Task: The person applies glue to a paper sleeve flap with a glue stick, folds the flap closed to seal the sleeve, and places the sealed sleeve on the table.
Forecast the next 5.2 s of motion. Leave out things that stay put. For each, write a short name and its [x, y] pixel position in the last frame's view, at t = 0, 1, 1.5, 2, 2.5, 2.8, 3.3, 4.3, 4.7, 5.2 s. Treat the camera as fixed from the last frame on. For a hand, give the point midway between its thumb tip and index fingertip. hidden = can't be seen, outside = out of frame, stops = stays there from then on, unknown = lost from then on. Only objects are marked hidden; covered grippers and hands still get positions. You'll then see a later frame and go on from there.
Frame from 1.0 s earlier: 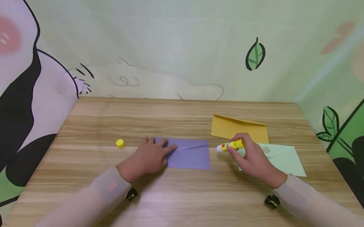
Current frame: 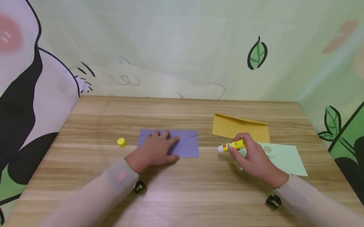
purple envelope: [168, 144] [168, 144] [169, 145] [163, 133] [149, 123] [144, 120] [141, 118] stops
yellow envelope: [241, 129] [241, 129] [241, 129] [241, 129] [241, 129] [241, 129] [241, 129] [241, 129] [238, 128] [211, 130]
yellow glue stick: [233, 146] [231, 149] [230, 149] [231, 148] [233, 149] [238, 150] [240, 151] stops
left hand: [178, 144] [188, 139] [175, 142] [164, 135] [158, 128] [155, 125] [188, 133] [205, 136] [210, 141] [187, 149]
right hand: [226, 143] [224, 145] [224, 146] [224, 145] [228, 146] [232, 146] [234, 147] stops

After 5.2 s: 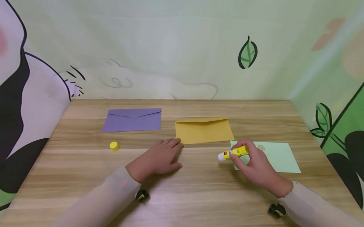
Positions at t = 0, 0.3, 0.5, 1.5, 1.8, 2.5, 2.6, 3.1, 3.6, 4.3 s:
yellow envelope: [204, 131] [193, 136] [191, 142] [192, 156] stops
yellow glue stick: [234, 153] [232, 154] [233, 153] [224, 151] [221, 149] [185, 139] [180, 139] [166, 140] [172, 143] [209, 142]
left hand: [181, 150] [170, 158] [167, 163] [166, 157] [168, 149] stops
right hand: [228, 149] [226, 149] [226, 149] [218, 148] [214, 146] [181, 136] [176, 136] [162, 138] [169, 139] [203, 139]

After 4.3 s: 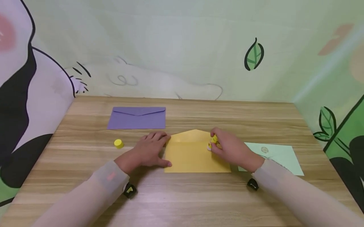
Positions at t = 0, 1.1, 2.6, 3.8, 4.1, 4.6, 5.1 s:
yellow glue stick: [213, 142] [172, 141] [229, 140] [237, 145] [238, 144] [238, 143] [239, 140]
left hand: [169, 147] [170, 146] [171, 145] [174, 151] [173, 150] [179, 150] [185, 148]
right hand: [207, 139] [168, 139] [222, 137] [231, 140] [232, 140] [232, 140] [234, 136]

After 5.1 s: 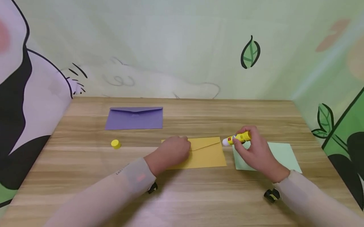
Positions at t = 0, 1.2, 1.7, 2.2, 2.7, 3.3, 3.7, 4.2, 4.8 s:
yellow envelope: [193, 153] [193, 153] [193, 153] [193, 153] [191, 142] [195, 127] [194, 122] [194, 120] [193, 119]
yellow glue stick: [237, 139] [235, 138] [237, 139] [239, 141] [235, 141] [236, 144] [236, 144] [238, 144] [262, 127]
left hand: [182, 147] [202, 146] [207, 145] [197, 152] [188, 147] [189, 134] [192, 134] [191, 133] [228, 173]
right hand: [232, 135] [230, 134] [231, 135] [233, 136] [229, 137] [231, 140] [230, 140] [232, 139] [253, 125]

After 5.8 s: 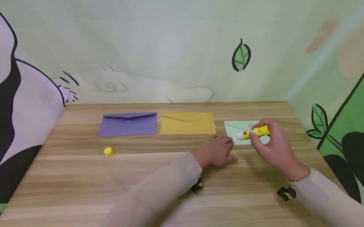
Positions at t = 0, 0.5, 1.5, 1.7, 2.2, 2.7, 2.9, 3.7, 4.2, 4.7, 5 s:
mint green envelope: [253, 133] [249, 125] [246, 126] stops
yellow glue stick: [254, 133] [252, 135] [240, 140] [232, 142] [205, 137] [193, 143] [185, 148] [180, 155] [182, 155] [180, 163] [181, 160]
left hand: [229, 147] [225, 141] [172, 142] [160, 146] [164, 143] [182, 145] [179, 146] [174, 149] [176, 149] [175, 159] [176, 155]
right hand: [247, 128] [246, 131] [234, 137] [225, 137] [202, 132] [191, 136] [191, 140] [181, 161] [182, 163] [184, 169] [182, 165]

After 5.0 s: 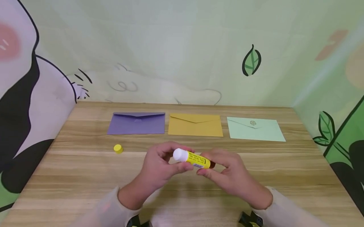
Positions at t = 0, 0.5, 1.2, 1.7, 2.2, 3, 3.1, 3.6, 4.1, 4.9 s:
yellow glue stick: [193, 160] [189, 168] [192, 163] [196, 166] [199, 164] [201, 169] [201, 169] [201, 168] [195, 177] hidden
yellow glue stick cap: [118, 149] [118, 149] [118, 149] [118, 149] [118, 149] [118, 153] [119, 152] [135, 154] [171, 171] hidden
left hand: [189, 154] [184, 162] [184, 158] [181, 157] [135, 145] [125, 151] [126, 149] [139, 152] [170, 167] unknown
right hand: [193, 165] [197, 170] [195, 169] [194, 168] [197, 167] [199, 171] [199, 171] [199, 171] [194, 177] unknown

